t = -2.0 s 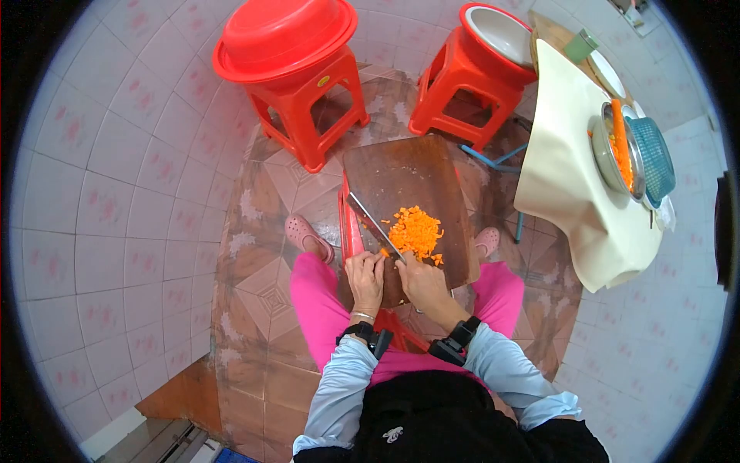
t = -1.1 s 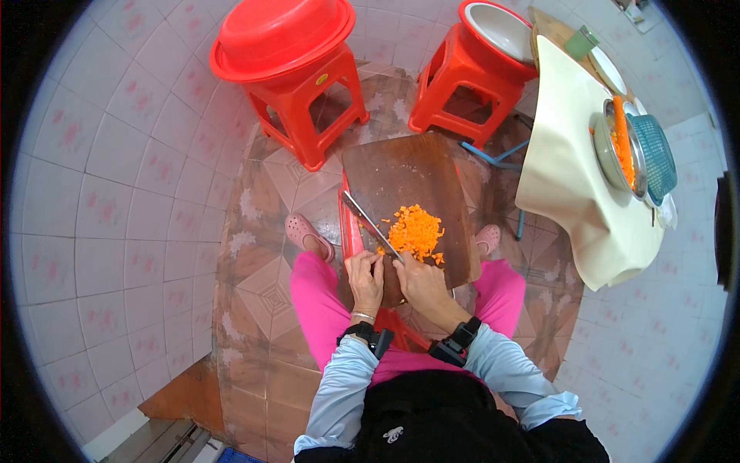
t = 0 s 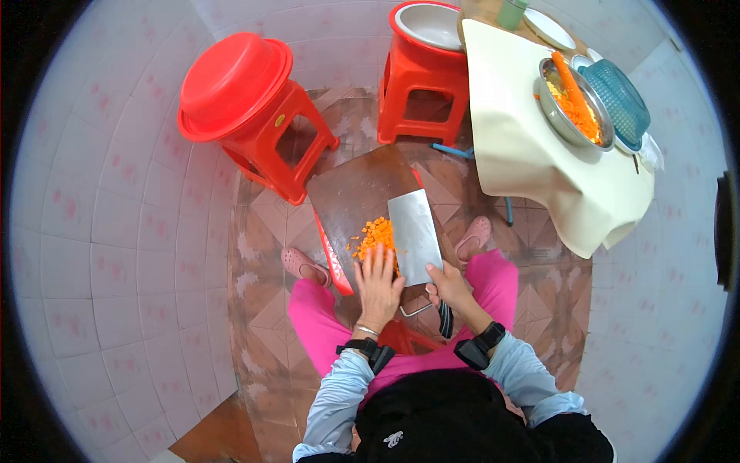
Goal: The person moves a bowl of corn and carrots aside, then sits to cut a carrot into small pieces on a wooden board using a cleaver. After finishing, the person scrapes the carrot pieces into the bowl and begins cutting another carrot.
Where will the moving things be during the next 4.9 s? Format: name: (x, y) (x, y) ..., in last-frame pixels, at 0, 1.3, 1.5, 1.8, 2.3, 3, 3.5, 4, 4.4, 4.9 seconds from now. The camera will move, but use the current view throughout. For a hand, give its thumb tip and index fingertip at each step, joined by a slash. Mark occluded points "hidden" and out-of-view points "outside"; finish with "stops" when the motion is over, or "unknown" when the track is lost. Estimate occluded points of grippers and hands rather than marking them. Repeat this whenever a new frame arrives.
steel cleaver with black handle: (415, 237) (415, 274) (407, 271) (410, 274) (424, 256) (406, 238) (396, 247) (492, 199) (627, 137) (619, 105)
pile of diced carrot: (377, 238) (386, 241) (386, 234) (382, 231) (386, 242) (385, 235) (375, 234) (477, 177) (622, 108) (601, 115)
left hand: (405, 279)/(392, 251) (413, 312)/(419, 276) (402, 286)/(402, 249) (411, 279)/(411, 240) (359, 250)/(347, 224) (403, 244)/(369, 221) (391, 239)/(369, 220) (495, 177)/(478, 147) (624, 99)/(613, 83) (598, 85)/(592, 78)
right hand: (427, 265)/(424, 269) (441, 273)/(443, 270) (432, 267)/(435, 264) (433, 264)/(436, 261) (458, 277)/(462, 270) (417, 270)/(420, 275) (400, 278)/(402, 286) (485, 245)/(482, 253) (623, 156)/(614, 166) (622, 139)/(615, 146)

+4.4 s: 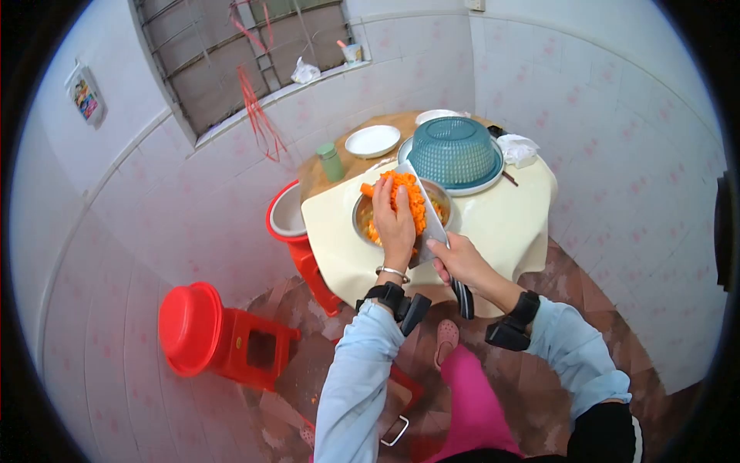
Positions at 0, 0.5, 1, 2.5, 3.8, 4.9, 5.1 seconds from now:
steel cleaver with black handle: (425, 218) (418, 184) (424, 180) (436, 196) (404, 210) (367, 383) (357, 383)
pile of diced carrot: (405, 199) (409, 211) (398, 222) (398, 222) hidden hidden hidden
large peeled carrot: (369, 191) (369, 191) (369, 191) (404, 189) (362, 203) (346, 401) (351, 398)
left hand: (400, 191)/(390, 181) (387, 193)/(386, 185) (464, 213)/(459, 180) (389, 195)/(383, 184) (370, 206)/(359, 206) (346, 417)/(364, 410) (355, 409)/(363, 412)
right hand: (430, 241)/(432, 252) (438, 211)/(443, 217) (465, 189)/(441, 213) (457, 231)/(458, 231) (436, 236)/(430, 240) (383, 403)/(389, 403) (378, 402)/(387, 402)

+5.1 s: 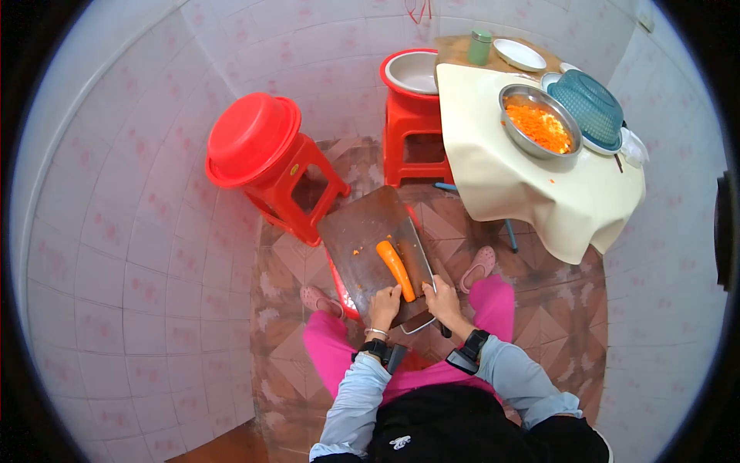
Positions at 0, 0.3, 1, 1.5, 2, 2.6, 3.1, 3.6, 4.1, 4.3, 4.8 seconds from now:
steel cleaver with black handle: (416, 255) (409, 259) (396, 253) (391, 250) (385, 245) (379, 236) (374, 232) (380, 241) (376, 234) (379, 234) (389, 240)
left hand: (394, 283)/(396, 290) (384, 270)/(372, 263) (390, 268)/(374, 259) stops
right hand: (426, 284)/(432, 288) (419, 292)/(428, 294) (420, 282)/(415, 252) (418, 280)/(412, 250) (409, 274)/(403, 241) (404, 274)/(397, 243) (401, 269)/(392, 236) (411, 277)/(397, 244) (406, 276)/(393, 243) (406, 279)/(396, 246) (407, 285)/(405, 258)

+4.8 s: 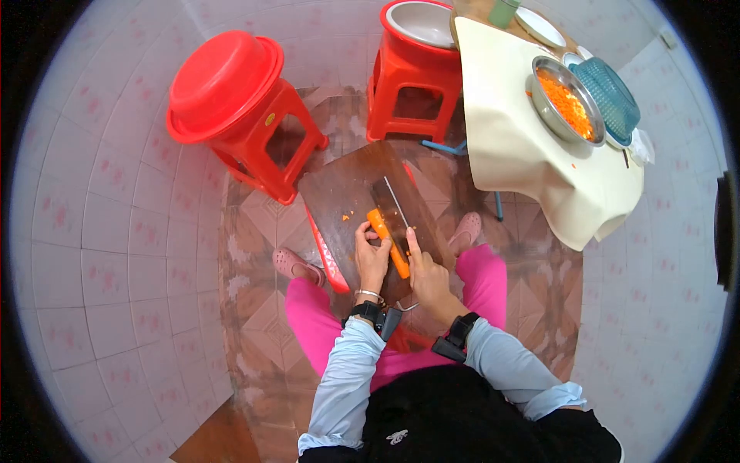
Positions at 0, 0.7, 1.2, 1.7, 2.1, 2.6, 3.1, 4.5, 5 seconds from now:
steel cleaver with black handle: (392, 208) (374, 196) (381, 201) (383, 206) (385, 211) (378, 210) (384, 211) (380, 206) (403, 238)
left hand: (385, 239)/(367, 224) (387, 239)/(368, 224) (382, 237)/(368, 225) (370, 170)/(365, 173) (371, 173)/(370, 178) (366, 173)/(367, 180) (373, 178)/(367, 179) (391, 238)/(362, 216) (386, 241)/(362, 217)
right hand: (411, 261)/(412, 232) (399, 245)/(394, 205) (403, 254)/(401, 218) (409, 253)/(398, 214) (410, 257)/(397, 220) (405, 255)/(393, 216) (401, 256)/(398, 224) (408, 248)/(403, 210) (426, 286)/(423, 250)

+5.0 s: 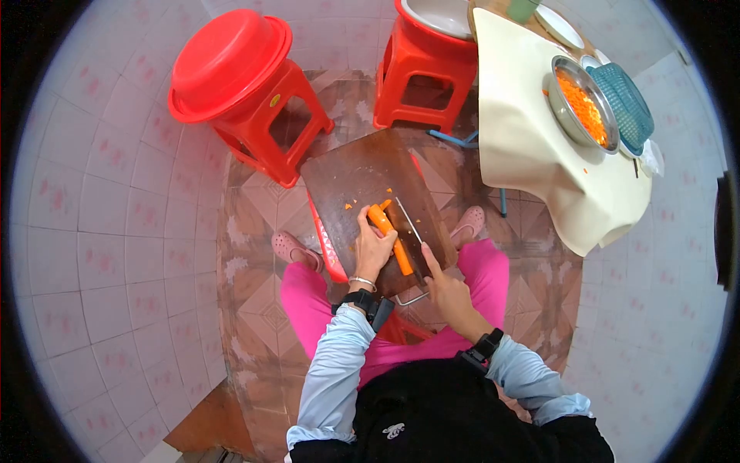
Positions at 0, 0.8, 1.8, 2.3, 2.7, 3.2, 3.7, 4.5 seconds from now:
steel cleaver with black handle: (406, 231) (443, 224) (421, 221) (430, 213) (427, 221) (427, 217) (423, 212) (390, 168)
large peeled carrot: (391, 238) (372, 231) (356, 234) stops
left hand: (388, 233)/(365, 207) (380, 233)/(362, 210) (399, 223)/(392, 216) (401, 219)/(392, 205) stops
right hand: (427, 283)/(427, 246) (452, 268)/(465, 240) (436, 258)/(433, 255) (446, 255)/(449, 256) (443, 260)/(449, 259) (444, 254)/(451, 255) (440, 249)/(450, 254) (403, 201)/(411, 208)

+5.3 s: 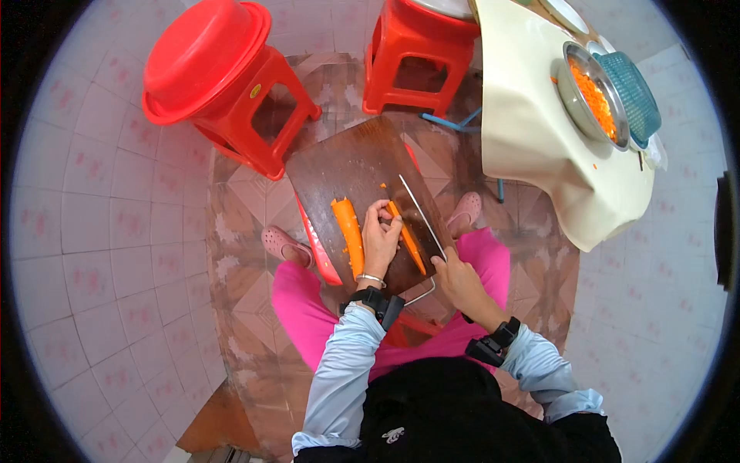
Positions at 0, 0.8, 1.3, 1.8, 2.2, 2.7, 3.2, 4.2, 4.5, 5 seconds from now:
steel cleaver with black handle: (420, 216) (404, 207) (412, 233) (442, 263) (431, 250) (390, 232) (391, 231) (379, 210) (374, 205) (355, 189)
large peeled carrot: (350, 234) (350, 234) (350, 234) (350, 234) (351, 234) (362, 232) (371, 234) stops
lengthwise carrot half: (406, 236) (405, 231) (409, 233) (409, 230) (413, 216) stops
left hand: (398, 219)/(388, 203) (398, 219)/(387, 204) (396, 219)/(386, 206) (399, 217)/(386, 202) (356, 234)/(345, 224) (362, 231)/(349, 229) (362, 226)/(357, 225) (367, 225)/(355, 216) stops
right hand: (435, 258)/(444, 259) (419, 248)/(428, 251) (428, 279)/(438, 277) (455, 301)/(463, 301) (448, 292)/(454, 292) (405, 272)/(414, 273) (410, 273)/(419, 272) (408, 247)/(416, 245) (404, 239)/(412, 239) (381, 222)/(391, 223)

